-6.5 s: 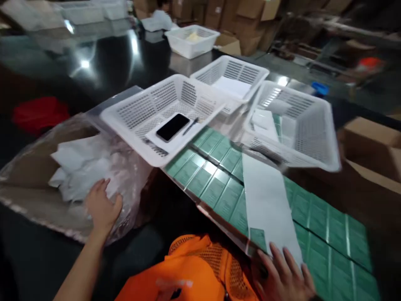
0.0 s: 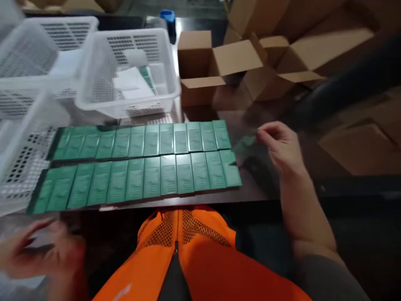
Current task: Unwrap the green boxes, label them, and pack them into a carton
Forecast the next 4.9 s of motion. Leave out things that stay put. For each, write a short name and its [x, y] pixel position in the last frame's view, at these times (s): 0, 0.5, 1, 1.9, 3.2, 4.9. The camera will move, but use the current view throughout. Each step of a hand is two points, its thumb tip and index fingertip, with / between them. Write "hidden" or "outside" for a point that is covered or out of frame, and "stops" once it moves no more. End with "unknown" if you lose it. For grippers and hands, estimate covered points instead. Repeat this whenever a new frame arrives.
green label sticker: [245, 144] [240, 167] [235, 172] [233, 168] hidden hidden
pair of green boxes 1: [56, 164] [56, 164] [56, 164] [56, 164] [40, 172] [128, 155]
pair of green boxes 2: [70, 163] [70, 163] [70, 163] [70, 163] [61, 169] [143, 155]
pair of green boxes 3: [86, 161] [86, 161] [86, 161] [86, 161] [83, 166] [159, 154]
pair of green boxes 4: [103, 160] [103, 160] [103, 160] [103, 160] [106, 163] [175, 154]
pair of green boxes 5: [120, 159] [120, 159] [120, 159] [120, 159] [125, 160] [190, 153]
pair of green boxes 6: [136, 157] [136, 157] [136, 157] [136, 157] [141, 158] [201, 155]
pair of green boxes 7: [152, 156] [152, 156] [152, 156] [152, 156] [158, 156] [218, 153]
pair of green boxes 8: [167, 155] [167, 155] [167, 155] [167, 155] [173, 155] [231, 154]
pair of green boxes 9: [182, 154] [182, 154] [182, 154] [182, 154] [187, 153] [243, 154]
pair of green boxes 10: [196, 152] [196, 152] [196, 152] [196, 152] [201, 152] [257, 153]
pair of green boxes 11: [210, 151] [210, 151] [210, 151] [210, 151] [214, 150] [269, 152]
right hand: [259, 134]/[262, 135] [243, 154]/[240, 152] [233, 159]/[233, 160] [231, 162]/[234, 150] [234, 152]/[229, 137] unknown

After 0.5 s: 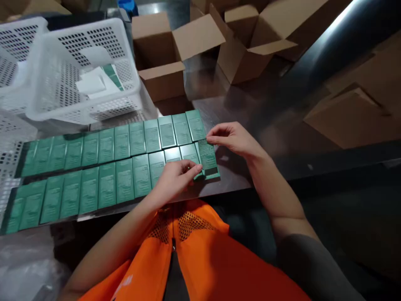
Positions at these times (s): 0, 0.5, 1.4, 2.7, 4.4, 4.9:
pair of green boxes 1: [23, 181] [23, 181] [23, 181] outside [100, 161] [108, 157]
pair of green boxes 2: [38, 178] [38, 178] [38, 178] [19, 186] [112, 158] [120, 154]
pair of green boxes 3: [55, 174] [55, 174] [55, 174] [48, 179] [128, 154] [135, 152]
pair of green boxes 4: [73, 170] [73, 170] [73, 170] [75, 172] [145, 152] [151, 149]
pair of green boxes 5: [90, 166] [90, 166] [90, 166] [99, 166] [160, 149] [166, 146]
pair of green boxes 6: [107, 163] [107, 163] [107, 163] [115, 162] [168, 149] [174, 144]
pair of green boxes 7: [123, 159] [123, 159] [123, 159] [138, 156] [198, 143] [202, 138]
pair of green boxes 8: [139, 156] [139, 156] [139, 156] [155, 152] [213, 140] [217, 135]
pair of green boxes 9: [155, 152] [155, 152] [155, 152] [170, 148] [226, 138] [227, 132]
pair of green boxes 10: [170, 148] [170, 148] [170, 148] [180, 145] [233, 136] [237, 136]
pair of green boxes 11: [185, 145] [185, 145] [185, 145] [194, 141] [245, 134] [250, 134]
left hand: [203, 164]/[199, 173] [209, 172]/[201, 183] [205, 174]/[202, 182] unknown
right hand: [205, 142]/[207, 139] [205, 148]/[207, 149] [205, 152]/[207, 138] [201, 141]/[198, 125] unknown

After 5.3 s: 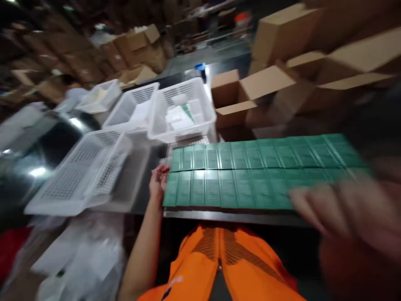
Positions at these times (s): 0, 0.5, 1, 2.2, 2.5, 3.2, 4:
pair of green boxes 2: [185, 171] [185, 171] [185, 171] [186, 172] [177, 172] stops
pair of green boxes 4: [212, 169] [212, 169] [212, 169] [212, 169] [212, 169] [207, 170] [201, 170]
left hand: [154, 165]/[164, 166] [154, 165]/[164, 166] [172, 204]/[162, 190] [181, 212]/[185, 200] [181, 208]/[191, 201] [153, 190]/[152, 177] [203, 149]/[200, 146]

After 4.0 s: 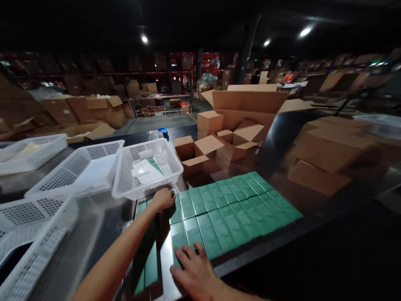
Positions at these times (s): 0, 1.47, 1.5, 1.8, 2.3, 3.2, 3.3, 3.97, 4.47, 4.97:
pair of green boxes 4: [177, 223] [188, 218] [188, 218] [181, 224] [167, 225] hidden hidden hidden hidden hidden
pair of green boxes 5: [190, 219] [190, 219] [190, 219] [190, 219] [190, 219] [181, 220] [177, 223] hidden hidden hidden
pair of green boxes 6: [202, 215] [202, 215] [202, 215] [202, 215] [202, 215] [202, 215] [202, 215] [211, 210] [185, 220] hidden
left hand: [176, 199]/[172, 196] [176, 191]/[175, 187] [178, 191]/[176, 188] [183, 198]/[178, 193] [172, 200]/[166, 194] [182, 198]/[176, 194] [179, 199]/[172, 195] [199, 185]/[197, 183] [187, 197]/[180, 195] [191, 193]/[185, 188]
right hand: [173, 280]/[172, 269] [191, 265]/[177, 258] [193, 263]/[179, 258] [187, 264]/[181, 264] [164, 279]/[169, 262] [199, 260]/[188, 251] [190, 264]/[183, 250] [227, 248]/[211, 241] [198, 263]/[192, 246] [207, 265]/[200, 243]

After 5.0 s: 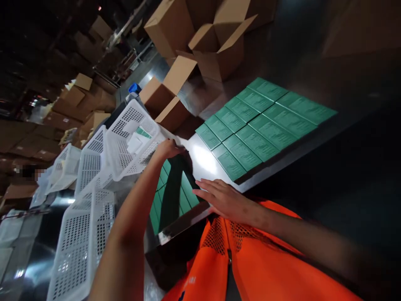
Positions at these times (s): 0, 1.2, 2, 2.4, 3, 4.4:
pair of green boxes 8: [229, 138] [229, 138] [196, 163] [197, 161] hidden hidden
pair of green boxes 9: [241, 129] [241, 129] [241, 129] [241, 129] [233, 138] hidden
pair of green boxes 10: [254, 119] [254, 119] [254, 119] [254, 119] [254, 119] [224, 138]
right hand: [209, 202]/[195, 191] [208, 200]/[198, 186] [220, 186]/[210, 178] [214, 195]/[206, 180] [255, 164]/[243, 164] [249, 164]/[240, 159]

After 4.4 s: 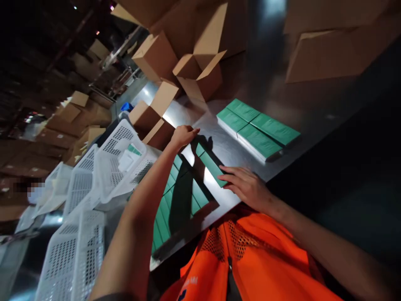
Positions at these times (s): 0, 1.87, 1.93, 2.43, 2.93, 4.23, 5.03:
pair of green boxes 1: hidden hidden hidden hidden [131, 222] [146, 197] hidden
pair of green boxes 2: hidden hidden hidden hidden [138, 216] [154, 192] hidden
pair of green boxes 11: [243, 128] [197, 161] [199, 162] [198, 161] [198, 160] [211, 145] hidden
pair of green boxes 12: [255, 118] [255, 118] [255, 118] [252, 119] [205, 153] [215, 140] hidden
left hand: [198, 131]/[194, 136] [191, 140]/[188, 142] [194, 134]/[190, 136] [235, 98]/[231, 100] [198, 135]/[193, 134] [148, 188]/[153, 180] [137, 198]/[146, 183]
right hand: [225, 183]/[217, 179] [218, 194]/[210, 180] [222, 193]/[213, 177] [295, 146]/[262, 141] [227, 184]/[216, 169] [220, 123]/[220, 124] [116, 157]/[117, 156]

